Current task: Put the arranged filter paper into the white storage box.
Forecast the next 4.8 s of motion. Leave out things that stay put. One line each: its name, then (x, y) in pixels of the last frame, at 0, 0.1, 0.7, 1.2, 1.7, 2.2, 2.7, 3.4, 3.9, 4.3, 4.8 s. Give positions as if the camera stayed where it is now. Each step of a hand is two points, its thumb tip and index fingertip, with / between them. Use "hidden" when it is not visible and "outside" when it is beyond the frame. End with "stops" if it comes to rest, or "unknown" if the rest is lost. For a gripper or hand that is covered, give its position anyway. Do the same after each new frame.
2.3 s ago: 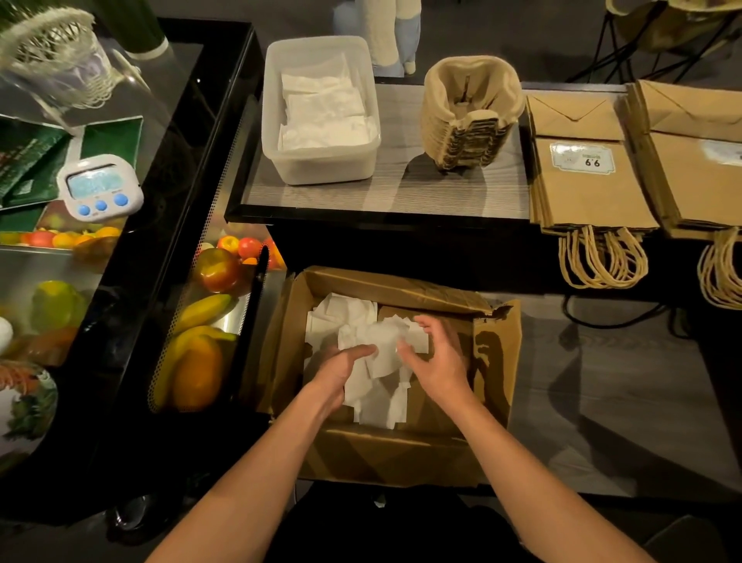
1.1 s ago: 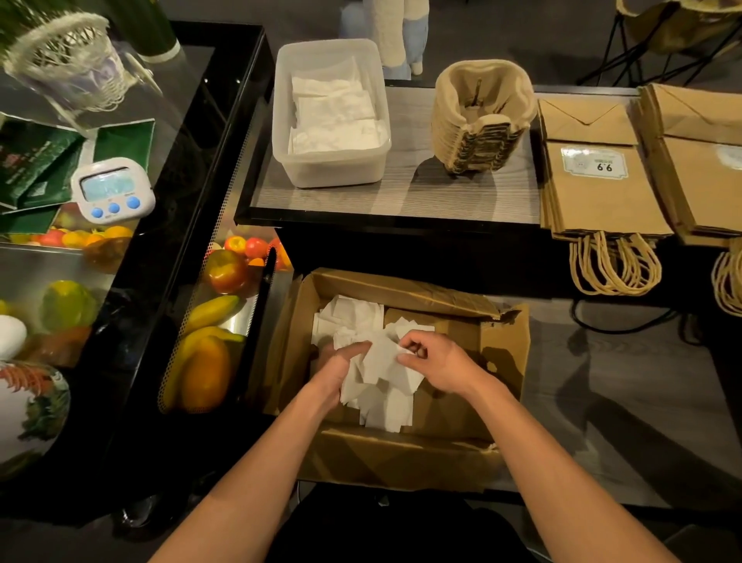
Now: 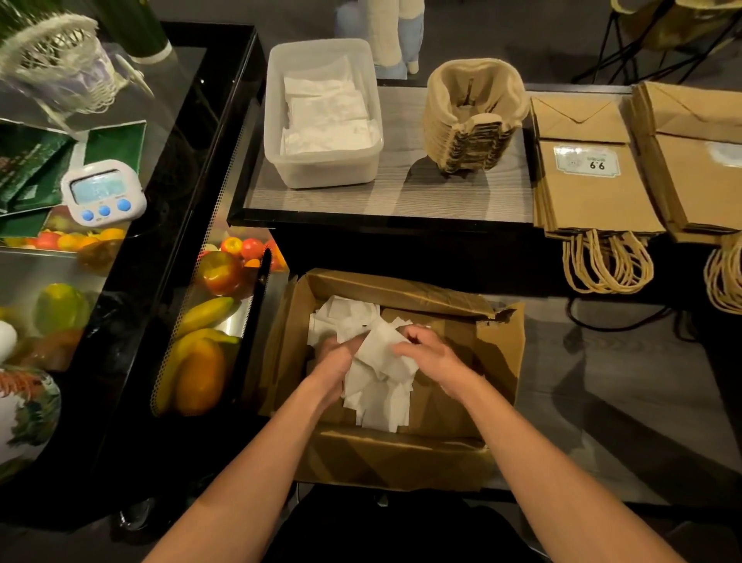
stack of white filter papers: (381, 352) (379, 348) (385, 339) (369, 357) (372, 367) (349, 378) (349, 376) (371, 362) (373, 372) (369, 362) (362, 363)
left hand: (373, 333)/(377, 331) (374, 335)/(383, 333) (365, 326)/(377, 329) (363, 322)/(391, 327) (378, 337)/(393, 341) (348, 347)/(358, 350) (350, 344)/(359, 349) (362, 318)/(393, 333) (389, 338)/(401, 342) (374, 328)/(387, 332) (363, 353)/(376, 338)
right hand: (388, 344)/(389, 339) (385, 346)/(388, 343) (399, 326)/(395, 322) (372, 337)/(368, 335) (400, 330)/(400, 322) (372, 388)/(381, 393) (412, 369)/(415, 353) (384, 336)/(385, 316) (386, 336)/(385, 314) (372, 381)/(370, 332) (377, 360)/(386, 335)

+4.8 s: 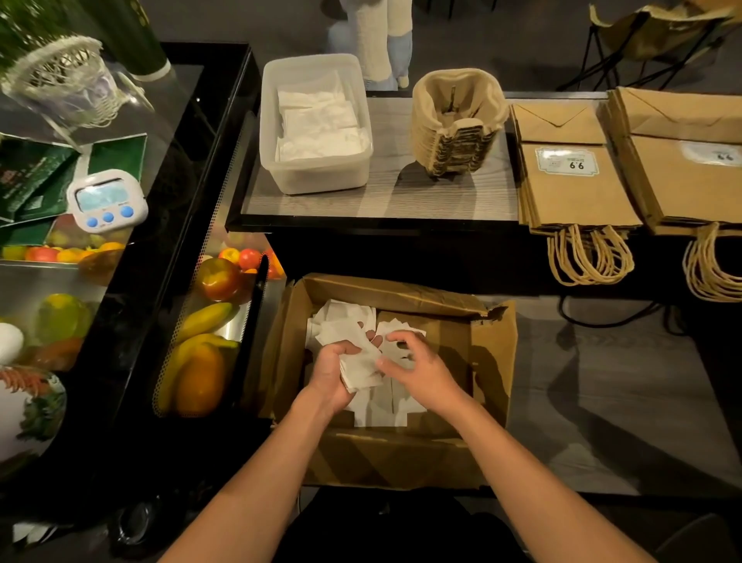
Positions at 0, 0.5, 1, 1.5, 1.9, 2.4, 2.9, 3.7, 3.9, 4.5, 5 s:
stack of white filter papers: (359, 362) (378, 325) (420, 265) (439, 181) (446, 182) (428, 184) (446, 171) (423, 184) (422, 185) (440, 182) (446, 176)
left hand: (360, 352)/(372, 338) (384, 330)/(391, 319) (414, 268)/(408, 243) (425, 200)/(424, 157) (443, 201)/(429, 159) (443, 194)/(434, 173) (435, 188)/(432, 160) (440, 175)/(433, 148) (433, 179)/(429, 154) (420, 186)/(426, 157) (423, 182)/(429, 161)
right hand: (374, 357)/(382, 334) (386, 336)/(389, 328) (425, 270)/(435, 252) (453, 194)/(451, 163) (442, 198)/(472, 148) (438, 174)/(438, 162) (475, 118)/(469, 112) (419, 184)/(420, 159) (420, 190)/(417, 151) (443, 204)/(451, 165) (439, 218)/(452, 218)

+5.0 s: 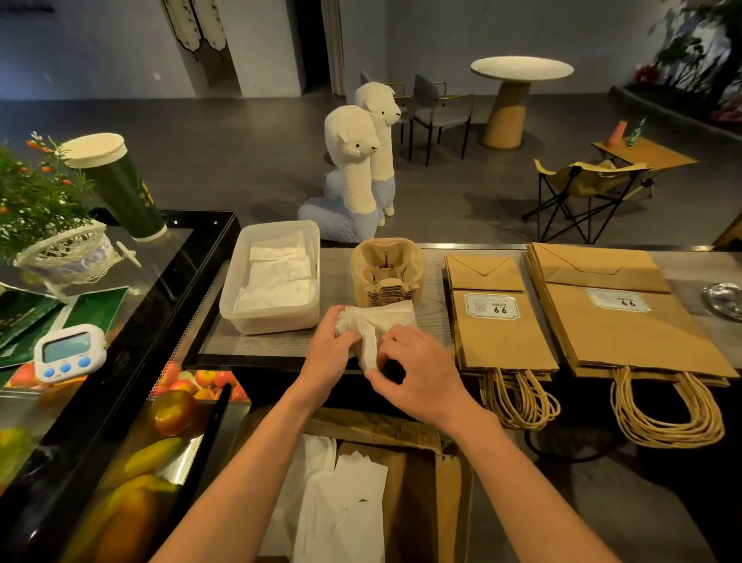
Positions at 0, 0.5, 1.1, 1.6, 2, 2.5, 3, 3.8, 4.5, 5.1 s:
left hand: (359, 328)/(362, 311) (360, 327)/(360, 311) (359, 334)/(357, 307) (384, 340)/(365, 308) (368, 341)/(362, 308) (362, 346)/(352, 301) (358, 338)/(352, 304) (362, 338)/(353, 306) (364, 345)/(359, 314) (369, 353)/(365, 323)
right hand: (366, 366)/(377, 366) (376, 355)/(415, 305) (381, 346)/(394, 330) (380, 351)/(417, 303) (378, 345)/(407, 311) (378, 353)/(395, 313) (385, 336)/(394, 310) (381, 357)/(382, 343) (366, 345)/(384, 333) (387, 343)/(394, 330)

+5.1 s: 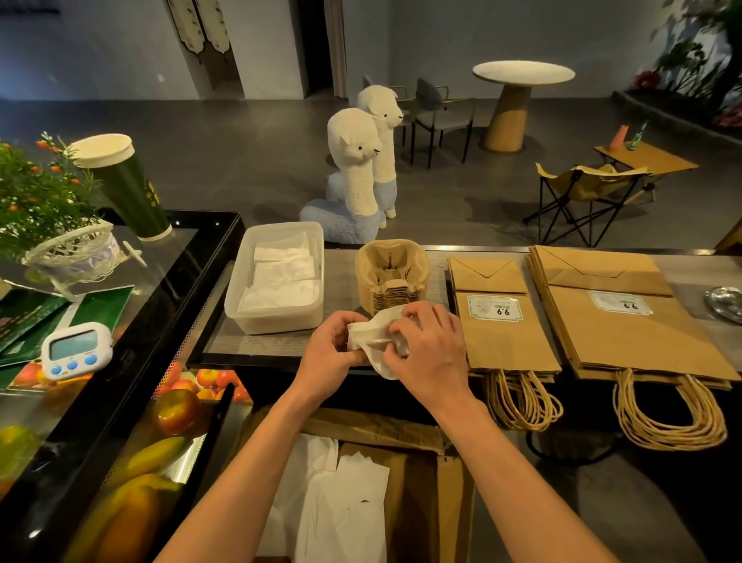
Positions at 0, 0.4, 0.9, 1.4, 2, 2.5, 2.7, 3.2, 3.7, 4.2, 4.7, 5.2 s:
stack of white filter papers: (376, 339) (376, 339) (380, 340) (376, 333) (378, 335) (377, 328) (355, 313) (281, 248) (285, 231) (291, 245) stops
left hand: (373, 353)/(369, 323) (373, 354)/(369, 323) (372, 341)/(371, 321) (356, 331)/(360, 318) (364, 343)/(356, 303) (360, 329)/(355, 301) (337, 315)/(324, 285) (251, 248)/(238, 222) (260, 231)/(254, 208) (268, 234)/(273, 237) (267, 237)/(273, 233) (276, 308)/(278, 297)
right hand: (391, 344)/(398, 331) (391, 342)/(397, 328) (408, 327)/(405, 322) (367, 366)/(401, 305) (384, 349)/(393, 316) (392, 336)/(389, 314) (367, 320)/(369, 296) (296, 231)/(305, 215) (292, 221)/(303, 204) (298, 252)/(301, 250) (298, 239)/(294, 231) (302, 285)/(293, 280)

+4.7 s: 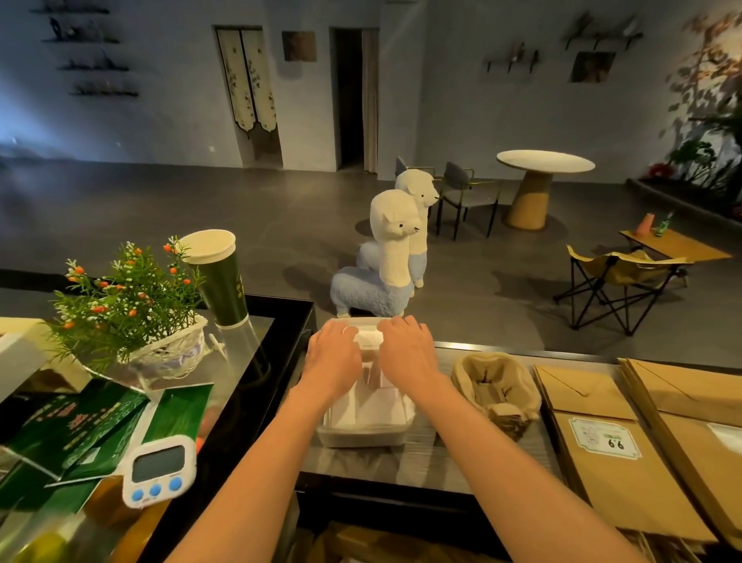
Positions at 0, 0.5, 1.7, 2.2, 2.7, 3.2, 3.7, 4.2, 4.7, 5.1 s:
left hand: (353, 336)/(356, 330) (383, 435)/(385, 422) outside outside outside outside outside outside outside outside
right hand: (385, 342)/(379, 332) (414, 411)/(404, 404) outside outside outside outside outside outside outside outside

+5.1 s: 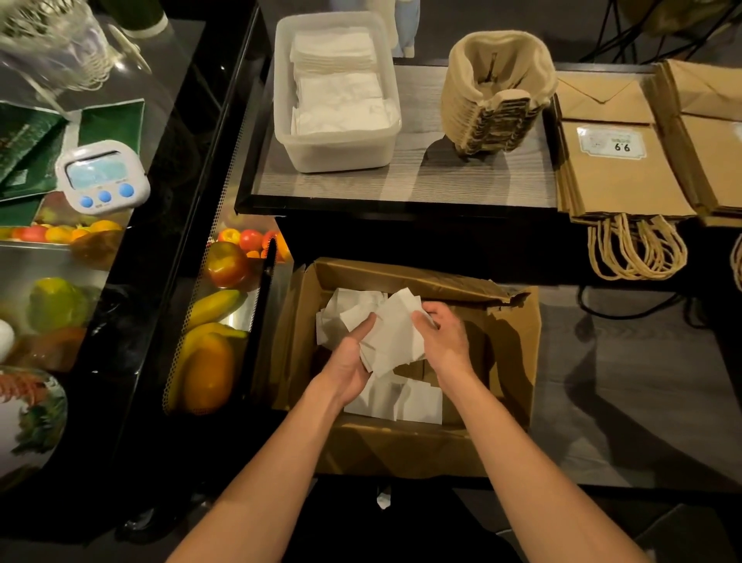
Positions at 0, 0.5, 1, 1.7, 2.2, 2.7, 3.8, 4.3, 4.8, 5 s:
bunch of loose white filter papers: (392, 332) (390, 325) (388, 331) (371, 323) (368, 310) (363, 311) (366, 300) (353, 302) (362, 302) (370, 297)
left hand: (379, 319)/(387, 318) (386, 329)/(382, 316) (357, 306)/(370, 308) (384, 309)/(394, 311) (353, 299)/(371, 301) (355, 300)/(379, 300) (355, 288)/(376, 282) (340, 301)/(370, 288) (351, 285)/(387, 281) (364, 280)/(371, 279)
right hand: (417, 308)/(421, 302) (402, 311)/(402, 296) (405, 316)/(408, 308) (390, 314)/(389, 296) (385, 327)/(380, 328) (371, 334)/(365, 318) (377, 323)/(387, 306) (382, 306)/(386, 298) (396, 306)/(399, 300) (412, 294)/(409, 289)

